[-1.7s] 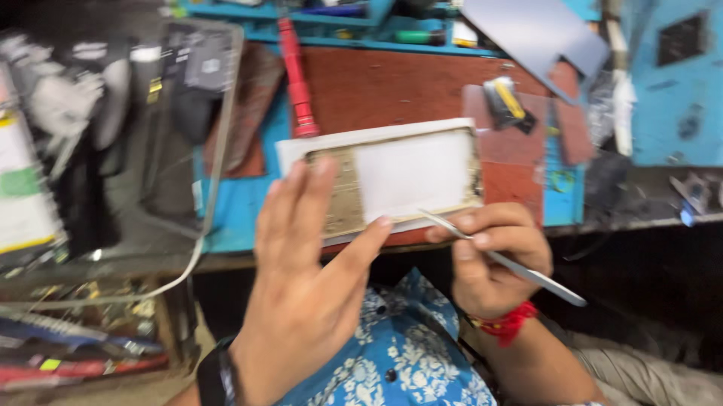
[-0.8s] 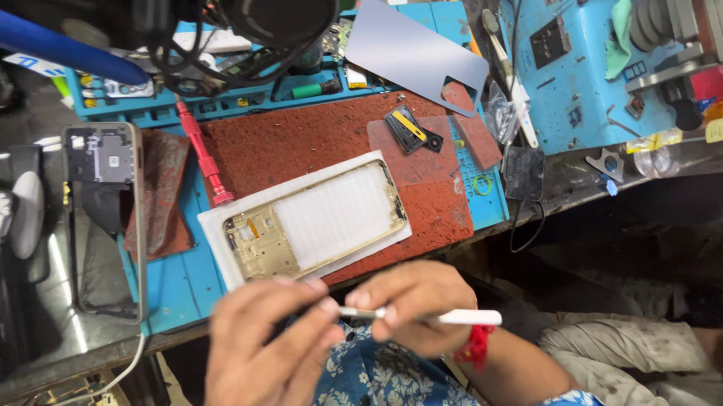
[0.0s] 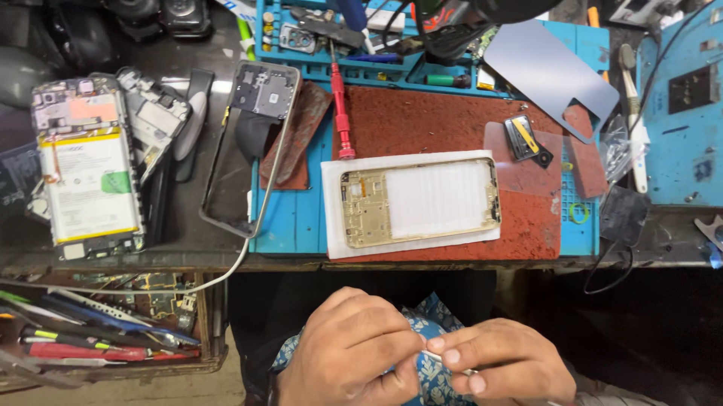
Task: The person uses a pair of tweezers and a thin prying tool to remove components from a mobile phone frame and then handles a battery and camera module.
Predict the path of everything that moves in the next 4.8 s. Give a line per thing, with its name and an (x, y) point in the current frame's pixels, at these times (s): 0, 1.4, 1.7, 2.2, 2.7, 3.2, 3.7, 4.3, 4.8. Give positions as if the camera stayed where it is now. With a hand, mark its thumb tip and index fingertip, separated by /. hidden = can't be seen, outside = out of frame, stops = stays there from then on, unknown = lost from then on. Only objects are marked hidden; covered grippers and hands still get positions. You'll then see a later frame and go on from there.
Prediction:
metal tweezers: (463, 369) (507, 341) (497, 345) (614, 310) (531, 269) (495, 270) (605, 294) (636, 297) (614, 284)
black phone frame with silver rim: (250, 149) (245, 142) (251, 148) (303, 270) (418, 321) (409, 311) (413, 281) (422, 291) (428, 296)
left hand: (415, 356)/(416, 345) (232, 177)/(223, 171) (226, 195)/(217, 188) (228, 281)/(233, 254) (394, 305)/(396, 272) (453, 354)/(420, 221) (425, 310)/(425, 226) (432, 311)/(440, 239) (439, 310)/(449, 244)
right hand: (456, 384)/(479, 379) (468, 334)/(479, 324) (455, 340)/(467, 333) (595, 335)/(544, 310) (513, 279)/(500, 293) (490, 280)/(466, 297) (627, 288)/(570, 314) (694, 282)/(603, 302) (657, 237)/(623, 281)

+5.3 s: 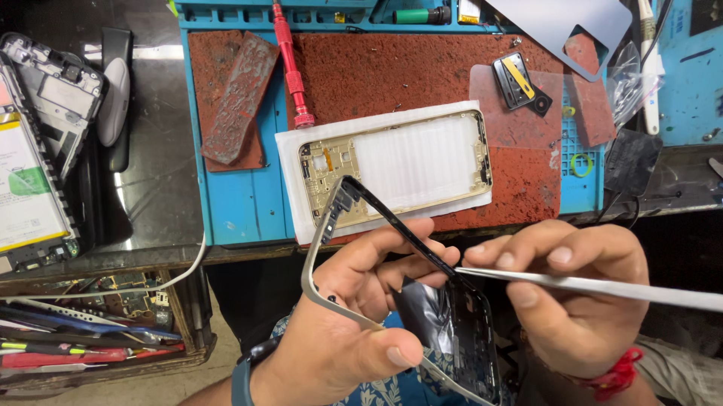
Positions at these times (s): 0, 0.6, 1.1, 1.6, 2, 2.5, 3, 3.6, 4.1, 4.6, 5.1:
metal tweezers: (593, 286) (569, 309) (569, 289) (568, 269) (570, 236) (586, 252) (591, 314) (576, 335) (581, 262) (567, 248) (591, 287)
black phone frame with silver rim: (401, 291) (402, 292) (405, 292) (406, 292) (409, 296) (407, 286) (409, 280) (411, 276) (411, 277) stops
left hand: (400, 337)/(427, 228) (413, 344)/(427, 226) (418, 341)/(429, 226) (415, 335)/(434, 234) (412, 332)/(442, 239) (405, 320)/(437, 230) (411, 307)/(438, 231) (420, 309)/(437, 227) (412, 302)/(443, 232) (404, 283)/(441, 226) (401, 289)/(443, 228)
right hand: (519, 280)/(559, 259) (478, 283)/(535, 262) (481, 276)/(520, 254) (489, 267)/(525, 249) (498, 259)/(526, 240) (514, 262)/(548, 239) (505, 291)/(554, 276) (480, 303)/(520, 295) (502, 275)/(531, 261) (510, 271)/(534, 253) (516, 287)/(542, 276)

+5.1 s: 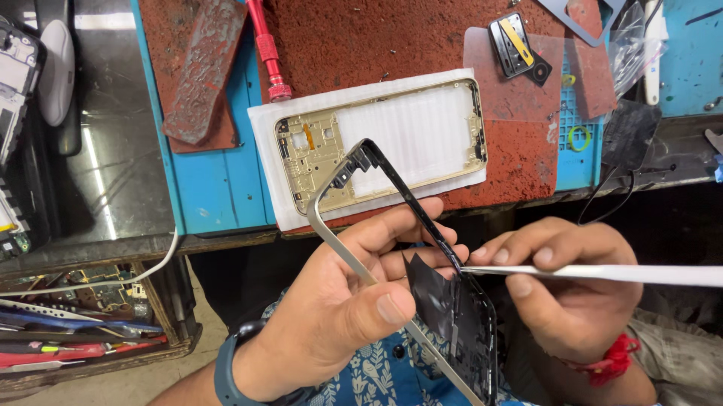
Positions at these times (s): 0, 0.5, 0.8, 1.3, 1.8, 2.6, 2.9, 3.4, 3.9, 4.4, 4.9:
metal tweezers: (593, 272) (592, 304) (592, 309) (594, 304) (563, 338) (618, 291) (582, 324) (624, 309) (592, 328) (617, 322) (606, 336)
black phone frame with silver rim: (404, 273) (403, 278) (407, 281) (403, 280) (404, 280) (404, 279) (407, 276) (403, 292) (431, 319) (445, 324) (430, 325)
left hand: (395, 287)/(438, 211) (392, 293)/(438, 216) (392, 292)/(439, 220) (390, 291)/(436, 214) (406, 324)/(433, 219) (417, 323)/(435, 223) (421, 322)/(436, 221) outside/(415, 197) outside/(435, 266) outside/(451, 270) outside/(439, 256)
right hand: (514, 272)/(542, 261) (505, 278)/(527, 271) (502, 280)/(520, 274) (508, 281)/(537, 275) (472, 283)/(482, 263) (609, 291)/(523, 269) (512, 291)/(533, 282) (633, 273)/(562, 246) (454, 259)/(466, 234) (448, 254)/(461, 242) (455, 255)/(473, 252)

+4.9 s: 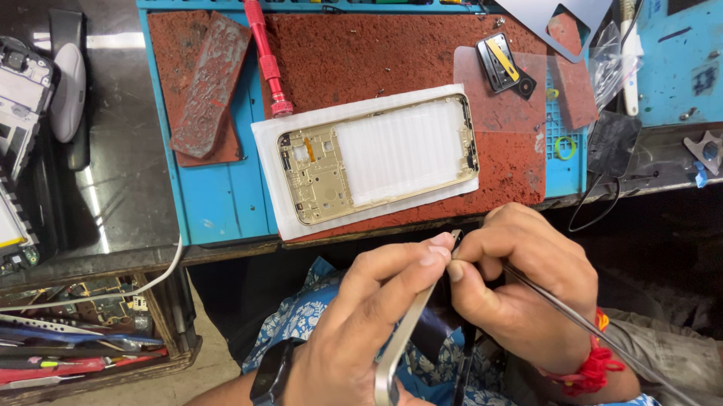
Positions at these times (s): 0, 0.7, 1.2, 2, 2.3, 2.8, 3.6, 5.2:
metal tweezers: (593, 332) (512, 185) (502, 285) (476, 224) (466, 221) (590, 208) outside (451, 189)
black phone frame with silver rim: (427, 327) (166, 306) (57, 243) (132, 247) (152, 252) (141, 268) (158, 246) hidden
tiny side-button strip: hidden (426, 147) (408, 120) (408, 120) (408, 120) (408, 120) (408, 120) (408, 171)
left hand: outside/(433, 261) outside/(170, 221) outside/(45, 204) outside/(132, 221) (21, 266)/(153, 218) (28, 274)/(152, 226) (137, 255)/(145, 204) unknown
right hand: (449, 261)/(466, 257) (444, 154)/(454, 152) (428, 202)/(431, 192) (423, 232)/(425, 225) (417, 229)/(418, 218) (516, 211)/(517, 196) outside (427, 183)/(426, 168)

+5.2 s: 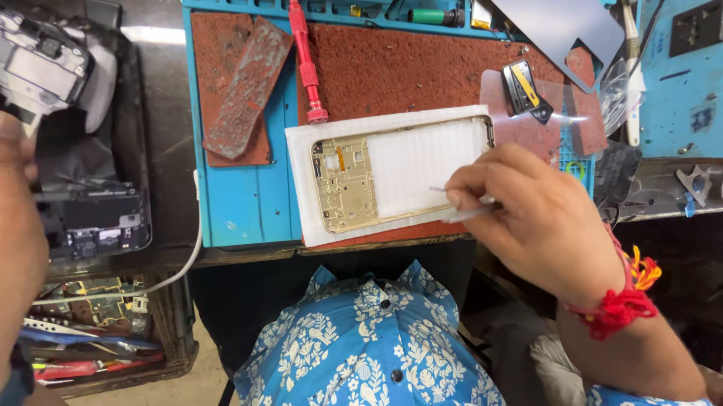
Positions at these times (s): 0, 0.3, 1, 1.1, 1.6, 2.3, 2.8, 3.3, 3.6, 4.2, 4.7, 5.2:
metal tweezers: (480, 210) (448, 241) (418, 248) (416, 249) (419, 256) (537, 246) (621, 258) (535, 267) (501, 271) (517, 242) (510, 250) (560, 277)
gold phone frame: (403, 174) (403, 174) (396, 178) (397, 178) (397, 181) (411, 186) (411, 189) (404, 187) stops
tiny side-button strip: (438, 189) hidden hidden hidden hidden (391, 222) (391, 222) (391, 222) (390, 223) (390, 220) (403, 253) (395, 262)
right hand: (457, 202)/(457, 188) (440, 236)/(431, 209) (419, 243)/(410, 214) (418, 245)/(409, 215) (416, 246)/(403, 215) (469, 220)/(484, 202) (697, 262)/(617, 242) (462, 249)/(490, 244) (442, 258)/(469, 250) (467, 245)/(497, 235) (489, 262)/(515, 257) (534, 282)/(541, 269)

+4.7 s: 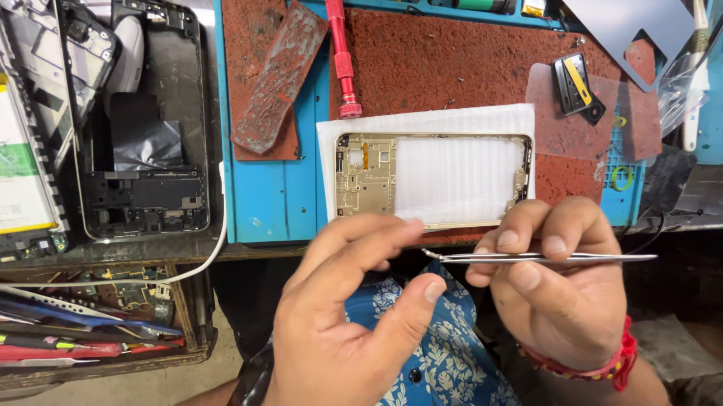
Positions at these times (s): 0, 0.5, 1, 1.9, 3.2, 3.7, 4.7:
metal tweezers: (548, 258) (607, 294) (492, 309) (463, 231) (552, 235) (537, 272) (524, 269)
gold phone frame: (434, 180) (434, 180) (435, 181) (423, 177) (445, 185) (448, 187) (448, 192)
tiny side-button strip: (432, 254) (430, 267) hidden hidden (409, 225) (407, 224) (401, 225)
left hand: (433, 283)/(414, 228) (429, 281)/(426, 255) (406, 274)/(412, 229) (364, 258)/(373, 220) (380, 242)/(375, 237) stops
right hand: (524, 269)/(553, 267) (576, 297)/(585, 283) (447, 266)/(449, 238) (451, 234)/(436, 213) (530, 247)/(536, 231) (468, 254)/(498, 246) (454, 255)/(478, 252)

